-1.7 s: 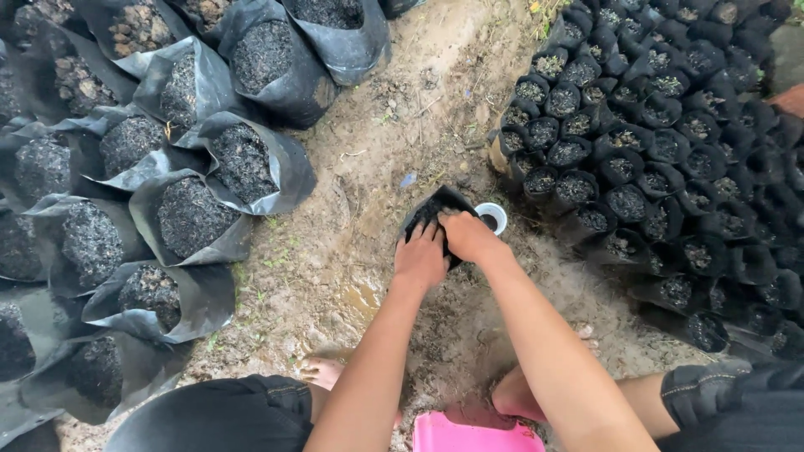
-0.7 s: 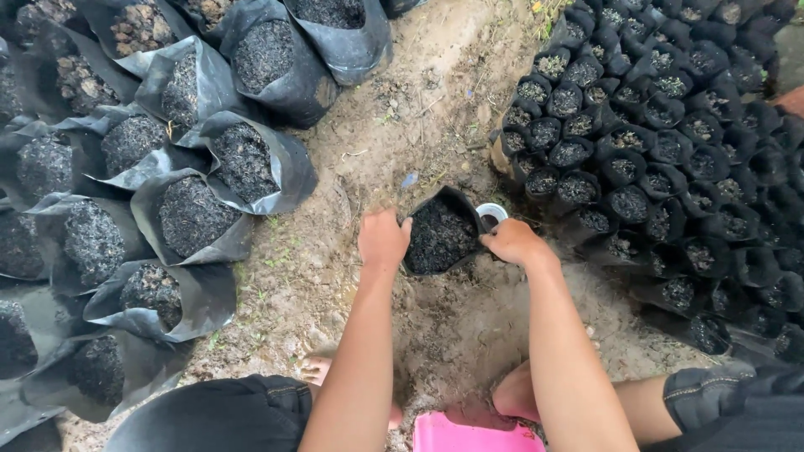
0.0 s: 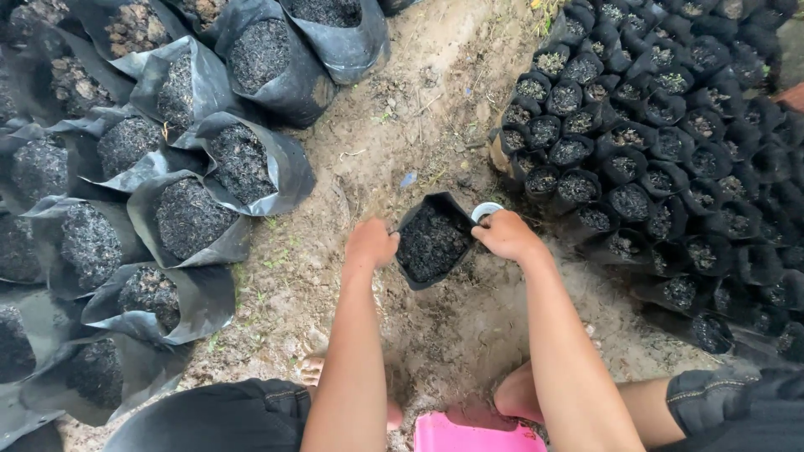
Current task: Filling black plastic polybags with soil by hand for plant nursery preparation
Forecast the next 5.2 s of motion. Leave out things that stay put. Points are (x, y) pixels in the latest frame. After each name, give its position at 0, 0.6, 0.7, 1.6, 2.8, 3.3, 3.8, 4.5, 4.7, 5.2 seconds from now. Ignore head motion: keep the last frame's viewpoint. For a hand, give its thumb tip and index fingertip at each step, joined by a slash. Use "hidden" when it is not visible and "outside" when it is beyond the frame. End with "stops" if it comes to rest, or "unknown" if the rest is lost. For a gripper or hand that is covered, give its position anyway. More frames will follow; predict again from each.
left hand: (400, 232)/(390, 229) (404, 225)/(392, 222) (417, 217)/(411, 213) (431, 266)/(435, 231) (435, 267)/(435, 231) (436, 265)/(433, 236) (434, 269)/(435, 241) (433, 271)/(432, 242) (434, 269)/(433, 238) (434, 268)/(435, 236)
right hand: (477, 230)/(483, 229) (473, 224)/(479, 230) (475, 224)/(481, 230) (451, 199)/(462, 217) (444, 246)/(434, 216) (438, 237)/(429, 221) (436, 231)/(422, 214) (429, 235)/(413, 222) (430, 231)/(420, 218) (445, 243)/(436, 233)

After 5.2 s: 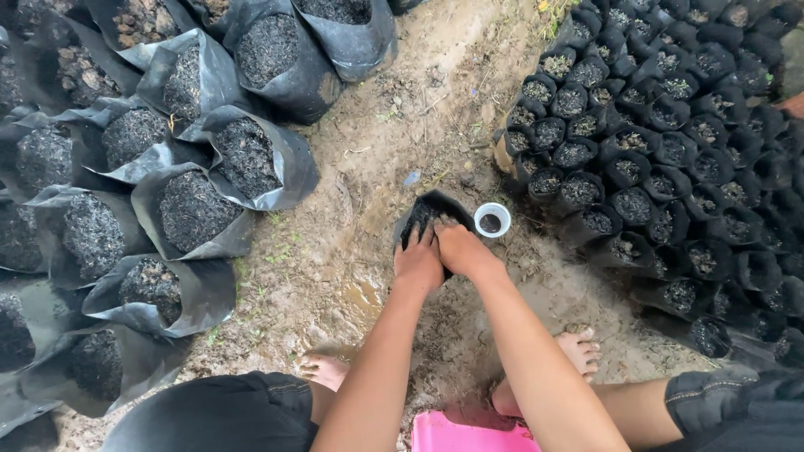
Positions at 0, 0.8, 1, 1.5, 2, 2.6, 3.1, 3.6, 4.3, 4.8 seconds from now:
left hand: (436, 267)/(437, 236) (437, 270)/(429, 229) (440, 268)/(428, 228) (443, 262)/(436, 227) (443, 268)/(441, 230) (443, 264)/(442, 234) (440, 266)/(444, 243) (428, 216)/(420, 218) (405, 231)/(394, 224) (394, 252)/(389, 251)
right hand: (447, 242)/(438, 232) (444, 233)/(433, 217) (441, 235)/(427, 217) (449, 242)/(443, 228) (453, 238)/(451, 237) (453, 239)/(452, 244) (449, 238)/(444, 235) (471, 214)/(469, 214) (474, 242)/(483, 259) (468, 231)/(479, 231)

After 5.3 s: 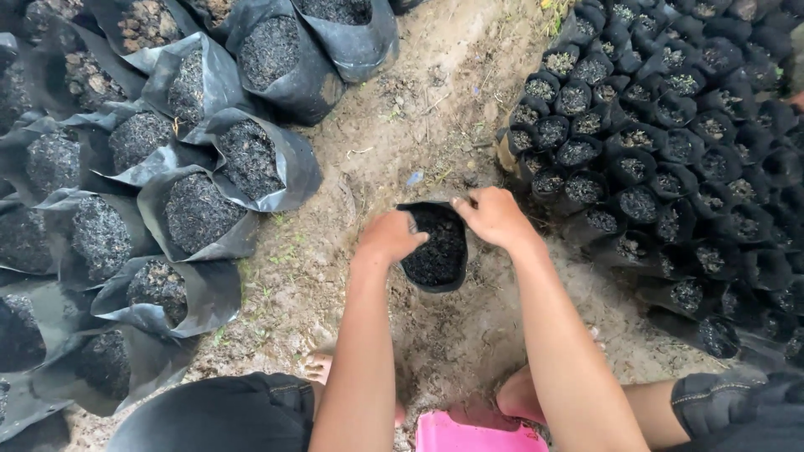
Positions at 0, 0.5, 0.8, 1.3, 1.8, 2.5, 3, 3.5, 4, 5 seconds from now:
left hand: (428, 238)/(416, 237) (426, 266)/(433, 232) (432, 264)/(437, 231) (434, 263)/(433, 226) (433, 264)/(437, 228) (450, 268)/(437, 227) (447, 261)/(440, 225) (450, 264)/(440, 227) (437, 270)/(431, 225) (433, 264)/(428, 230)
right hand: (458, 201)/(472, 211) (431, 265)/(434, 248) (450, 252)/(447, 223) (443, 250)/(441, 227) (445, 239)/(435, 219) (446, 240)/(442, 221) (470, 213)/(460, 208) (459, 219)/(450, 216) (443, 242)/(442, 224) (430, 230)/(421, 216)

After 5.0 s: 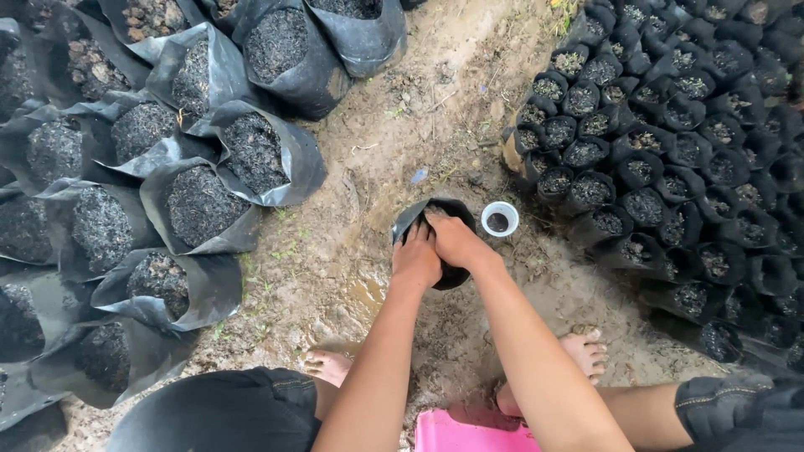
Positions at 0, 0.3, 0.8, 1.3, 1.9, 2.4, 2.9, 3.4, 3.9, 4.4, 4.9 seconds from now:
left hand: (437, 262)/(432, 228) (436, 264)/(434, 226) (432, 264)/(434, 229) (435, 261)/(436, 227) (441, 260)/(435, 227) (425, 212)/(415, 211) (400, 230)/(391, 237) (400, 256)/(392, 263) (447, 250)/(441, 234) (470, 272)/(452, 244) (476, 262)/(453, 242)
right hand: (435, 227)/(426, 214) (440, 231)/(434, 215) (443, 241)/(437, 229) (446, 242)/(441, 222) (448, 245)/(445, 234) (490, 220)/(495, 223) (477, 250)/(486, 269) (469, 235)/(484, 239) (469, 212)/(485, 229) (490, 196)/(494, 217) (488, 199)/(493, 221)

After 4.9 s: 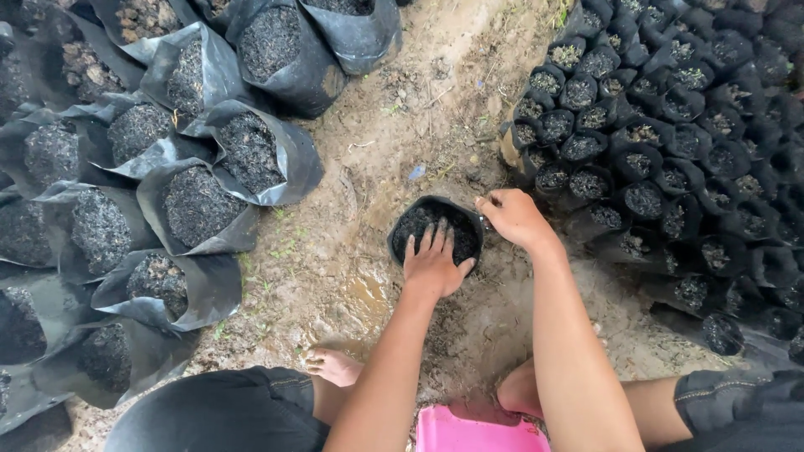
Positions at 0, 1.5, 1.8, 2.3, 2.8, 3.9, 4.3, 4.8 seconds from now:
left hand: (473, 258)/(450, 238) (457, 252)/(437, 224) (456, 253)/(436, 227) (430, 260)/(432, 220) (428, 256)/(436, 227) (441, 260)/(432, 220) (439, 265)/(432, 228) (451, 257)/(450, 223)
right hand: (485, 195)/(490, 217) (461, 211)/(467, 230) (448, 222)/(441, 224) (441, 256)/(441, 231) (447, 237)/(436, 220) (443, 230)/(435, 214) (448, 239)/(438, 223) (474, 217)/(456, 207)

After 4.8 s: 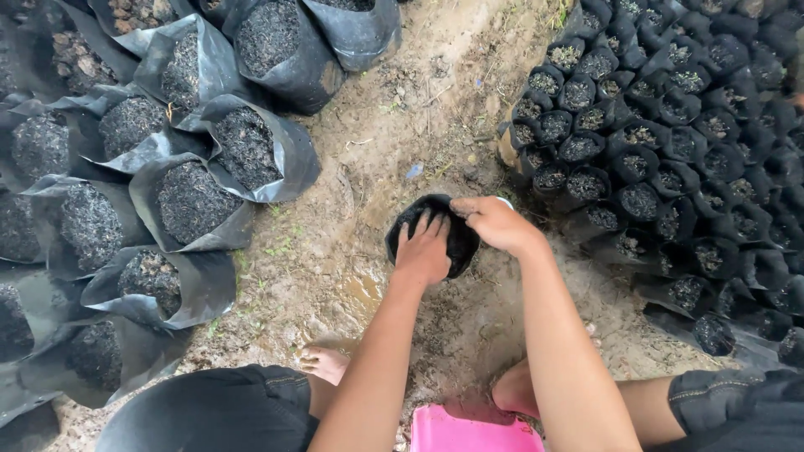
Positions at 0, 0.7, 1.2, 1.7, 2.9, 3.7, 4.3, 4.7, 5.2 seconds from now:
left hand: (447, 255)/(446, 221) (468, 253)/(461, 233) (467, 252)/(465, 232) (468, 250)/(463, 233) (443, 265)/(427, 236) (445, 254)/(430, 224) (450, 257)/(428, 229) (456, 255)/(431, 230) (447, 262)/(436, 229)
right hand: (471, 216)/(453, 205) (478, 215)/(456, 201) (480, 214)/(458, 202) (479, 216)/(461, 207) (441, 233)/(435, 217) (438, 229)/(430, 214) (452, 221)/(440, 206) (455, 222)/(442, 207) (457, 224)/(450, 207)

